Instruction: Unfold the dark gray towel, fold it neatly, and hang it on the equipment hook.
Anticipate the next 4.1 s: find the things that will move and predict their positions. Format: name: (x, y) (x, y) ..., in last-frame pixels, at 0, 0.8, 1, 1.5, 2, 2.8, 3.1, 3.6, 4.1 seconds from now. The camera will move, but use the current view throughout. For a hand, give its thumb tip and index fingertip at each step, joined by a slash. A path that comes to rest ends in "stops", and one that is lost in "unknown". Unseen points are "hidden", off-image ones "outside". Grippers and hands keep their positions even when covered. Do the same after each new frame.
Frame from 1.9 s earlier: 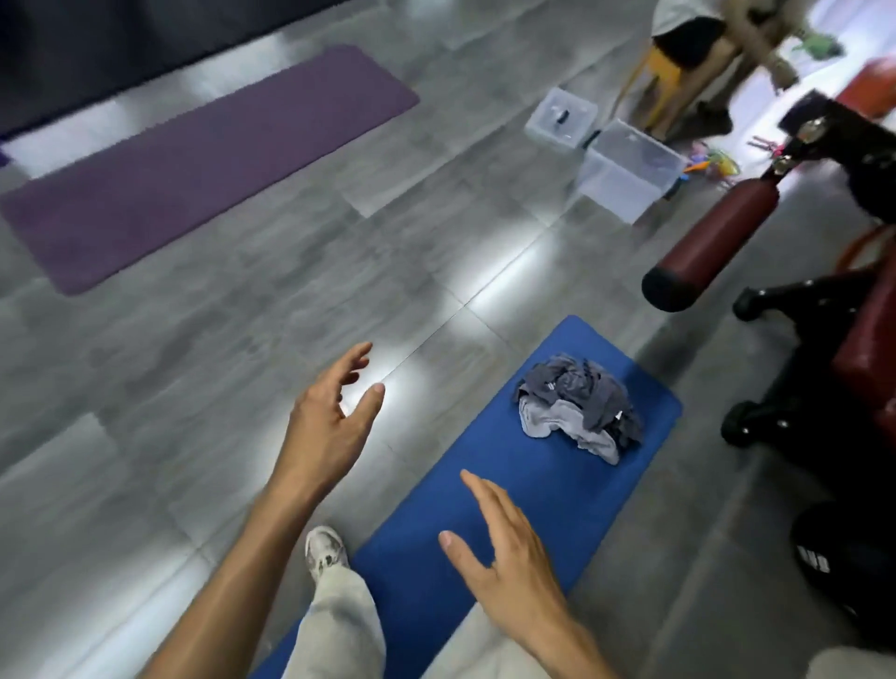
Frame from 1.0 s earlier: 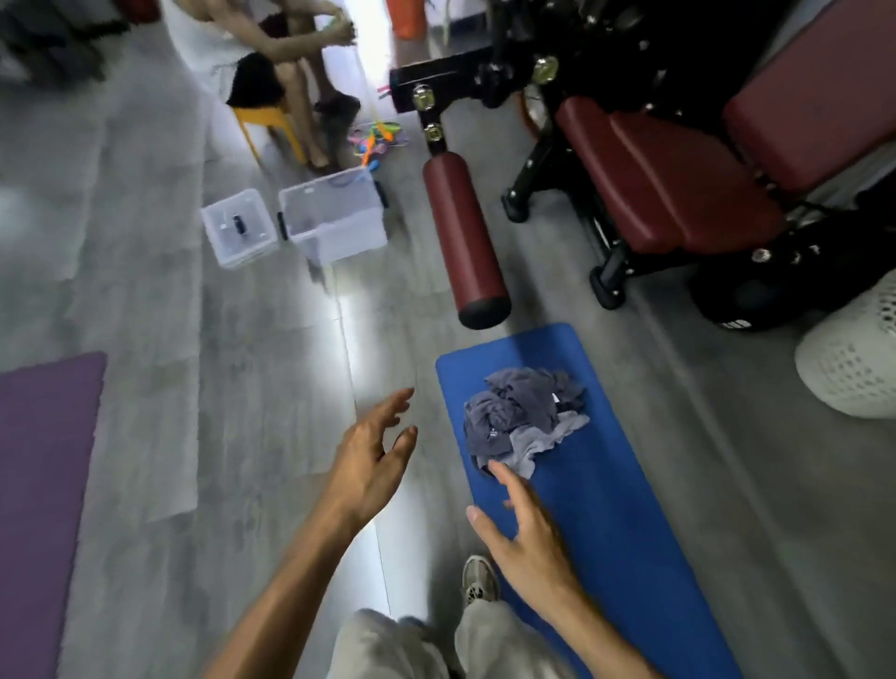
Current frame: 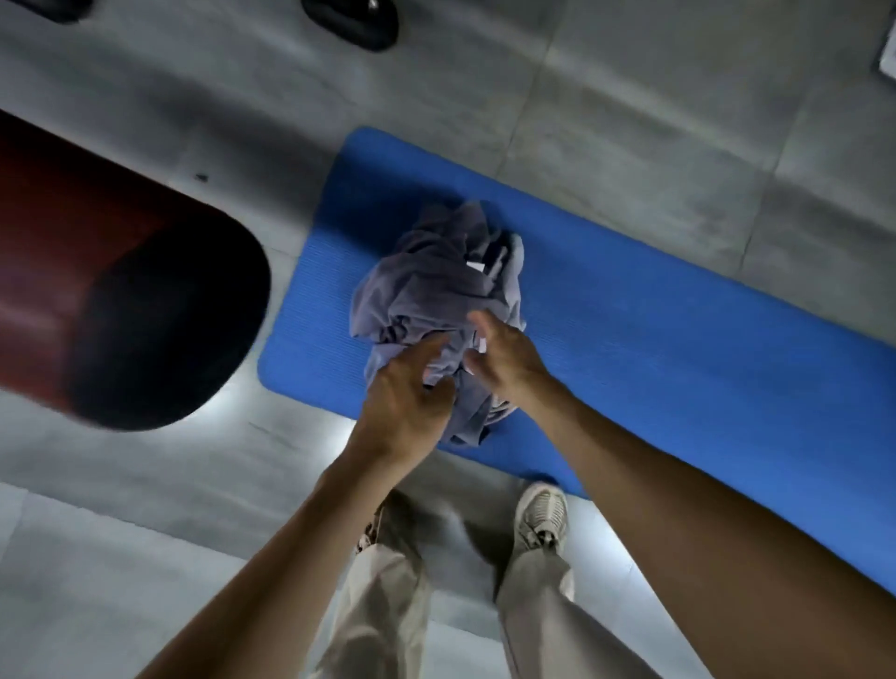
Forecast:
dark gray towel: (424, 294) (465, 329) (565, 394) outside hidden hidden hidden hidden hidden
left hand: (445, 372)/(472, 343) (510, 410)/(470, 301) (835, 558)/outside unknown
right hand: (468, 348)/(470, 316) (614, 413)/(580, 353) unknown

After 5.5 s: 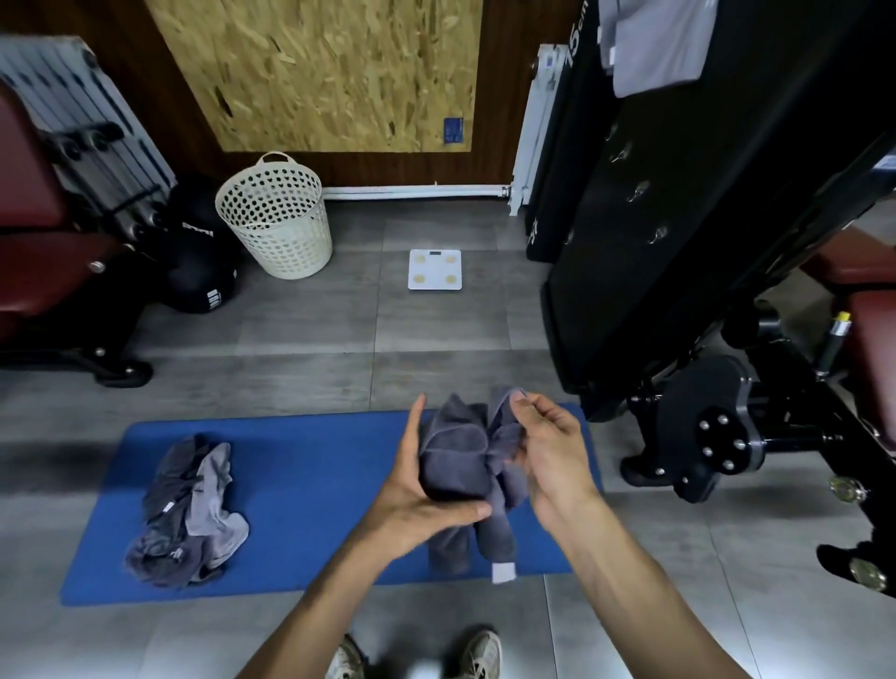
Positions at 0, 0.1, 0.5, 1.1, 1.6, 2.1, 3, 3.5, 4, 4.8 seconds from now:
dark gray towel: (473, 469) (459, 462) (392, 437) (425, 482) (526, 448) (531, 487) (456, 446) (382, 462) (407, 433) (394, 527)
left hand: (485, 507)/(429, 399) (460, 493)/(416, 412) (322, 455)/(327, 450) (401, 445)/(397, 444) (429, 512)/(418, 456) (476, 456)/(467, 461) (308, 534)/(284, 505) (202, 469)/(206, 449) (252, 440)/(243, 446) (282, 448)/(284, 449)
right hand: (510, 396)/(509, 412) (493, 393)/(487, 406) (468, 358)/(454, 370) (396, 368)/(388, 390) (514, 327)/(504, 345) (506, 397)/(524, 394) (553, 337)/(561, 352) (551, 362)/(550, 369) (591, 396)/(582, 397) (504, 451)/(499, 456)

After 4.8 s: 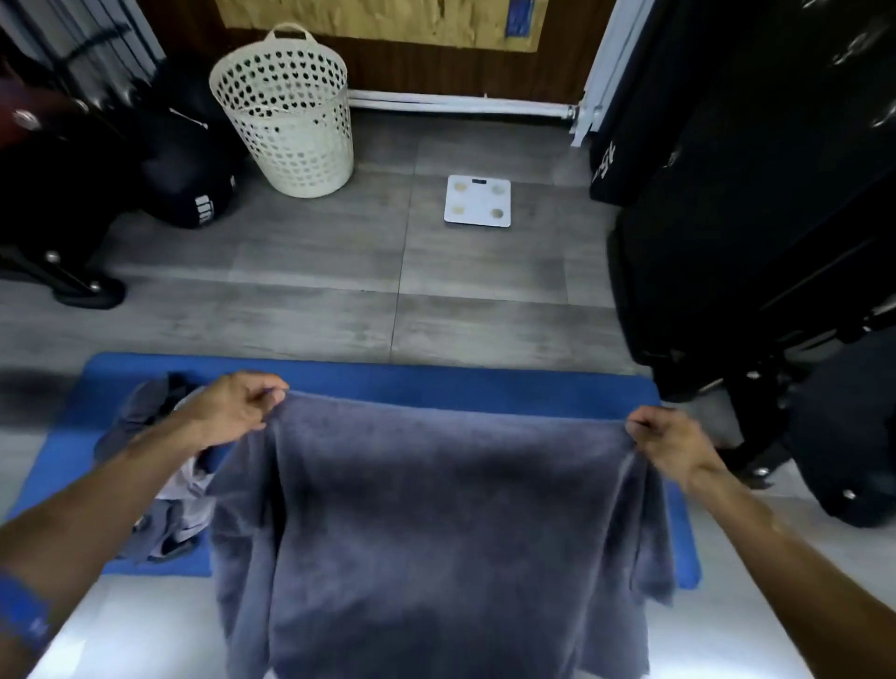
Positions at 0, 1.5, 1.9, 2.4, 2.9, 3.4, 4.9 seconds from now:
dark gray towel: (448, 539) (442, 474) (436, 475) (450, 474) (464, 466) (470, 462) (450, 460)
left hand: (270, 395)/(274, 396) (363, 537)/(356, 527) (435, 549)/(452, 507) (444, 533)/(454, 492) (471, 518)/(487, 477) (470, 518)/(489, 478) (315, 500)/(300, 498)
right hand: (626, 431)/(621, 438) (515, 524)/(514, 527) (549, 454)/(561, 434) (601, 469)/(604, 483) (612, 489)/(624, 482) (587, 429)/(600, 420) (407, 485)/(403, 477)

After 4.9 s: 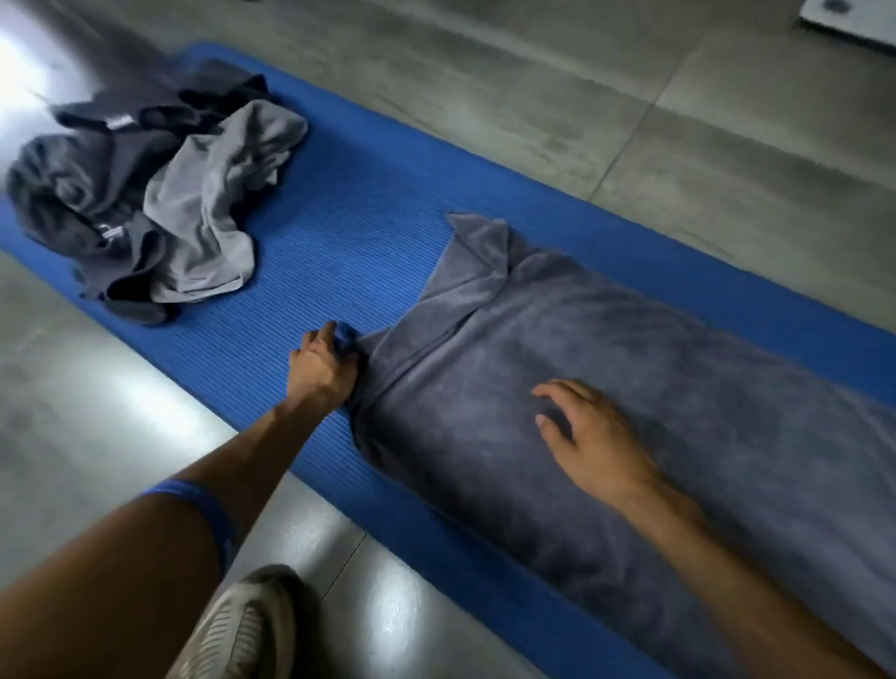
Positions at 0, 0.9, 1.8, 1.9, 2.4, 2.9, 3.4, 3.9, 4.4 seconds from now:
dark gray towel: (644, 420) (496, 394) (494, 399) (494, 396) (493, 409) (496, 413) (491, 394) (533, 403) (679, 455)
left hand: (356, 346)/(337, 333) (340, 410)/(312, 382) (298, 399)/(306, 388) (301, 398)/(305, 382) (334, 417)/(316, 379) (304, 407)/(304, 394) (324, 397)/(309, 382) (309, 384)/(293, 352) (518, 475)/(539, 437)
right hand: (541, 413)/(536, 395) (417, 253)/(423, 236) (430, 249)/(454, 221) (440, 239)/(460, 208) (423, 225)/(428, 215) (446, 231)/(449, 227) (438, 240)/(430, 221) (427, 306)/(423, 273) (512, 318)/(533, 306)

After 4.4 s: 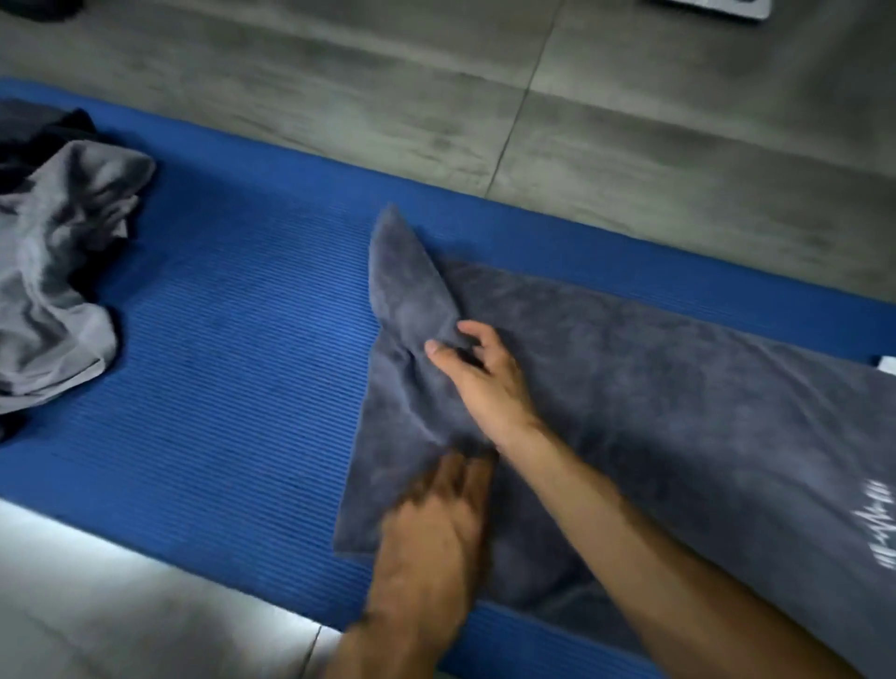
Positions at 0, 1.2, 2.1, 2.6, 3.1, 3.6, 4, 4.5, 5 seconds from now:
dark gray towel: (630, 455) (742, 509) (751, 504) (668, 490) (541, 457) (547, 468) (549, 475) (552, 473) (591, 490)
left hand: (473, 519)/(487, 471) outside (474, 568)/(459, 530) (373, 542)/(371, 540) (331, 519)/(322, 485) (544, 633)/(529, 602) (555, 644)/(536, 597) (536, 644)/(533, 625) outside
right hand: (430, 345)/(451, 324) (726, 363)/(724, 337) (538, 361)/(543, 365) (455, 329)/(468, 350) (518, 505)/(510, 465) (741, 643)/(715, 619) (725, 417)/(751, 382) (579, 387)/(584, 365) (666, 369)/(668, 329)

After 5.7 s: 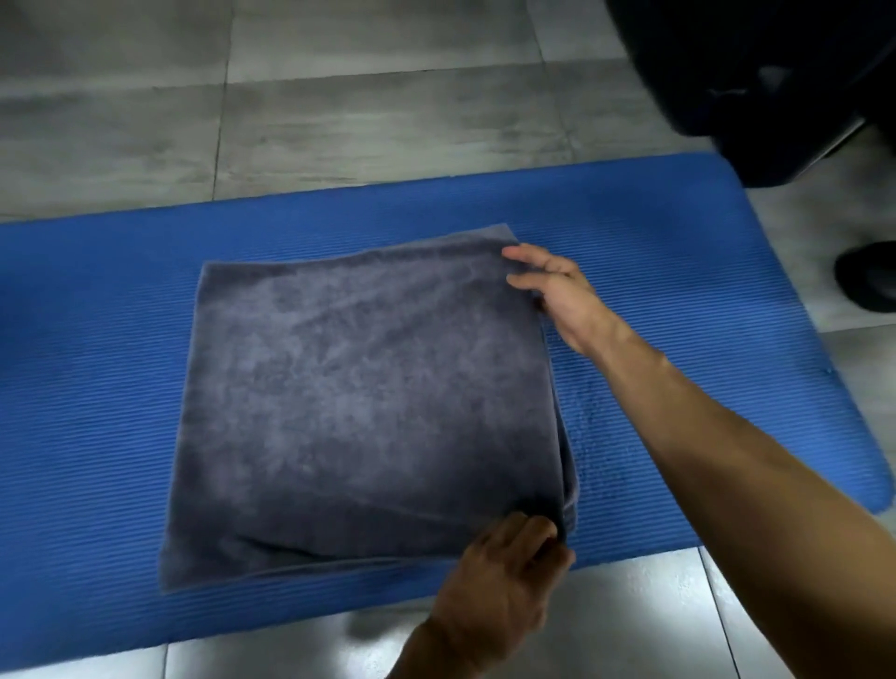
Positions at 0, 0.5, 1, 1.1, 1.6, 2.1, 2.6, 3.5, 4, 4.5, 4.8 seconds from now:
dark gray towel: (367, 406) (388, 407) (387, 403) (388, 404) (387, 399) (388, 406) (386, 405) (380, 415) (380, 461) (384, 402) (389, 398)
left hand: (555, 548)/(561, 560) (587, 563)/(608, 532) (248, 519)/(237, 487) (230, 541)/(218, 504) (344, 408)/(342, 372) (303, 307)/(283, 273) (271, 498)/(268, 464) (216, 546)/(205, 549) (166, 615)/(183, 604) (252, 502)/(253, 477) (241, 540)/(262, 469)
right hand: (505, 281)/(499, 255) (520, 306)/(525, 268) (553, 402)/(549, 384) (565, 415)/(557, 397) (431, 402)/(440, 365) (423, 403)/(438, 363) (417, 404)/(436, 359) (545, 495)/(550, 495) (598, 564)/(607, 545) (540, 432)/(542, 419) (556, 485)/(547, 447)

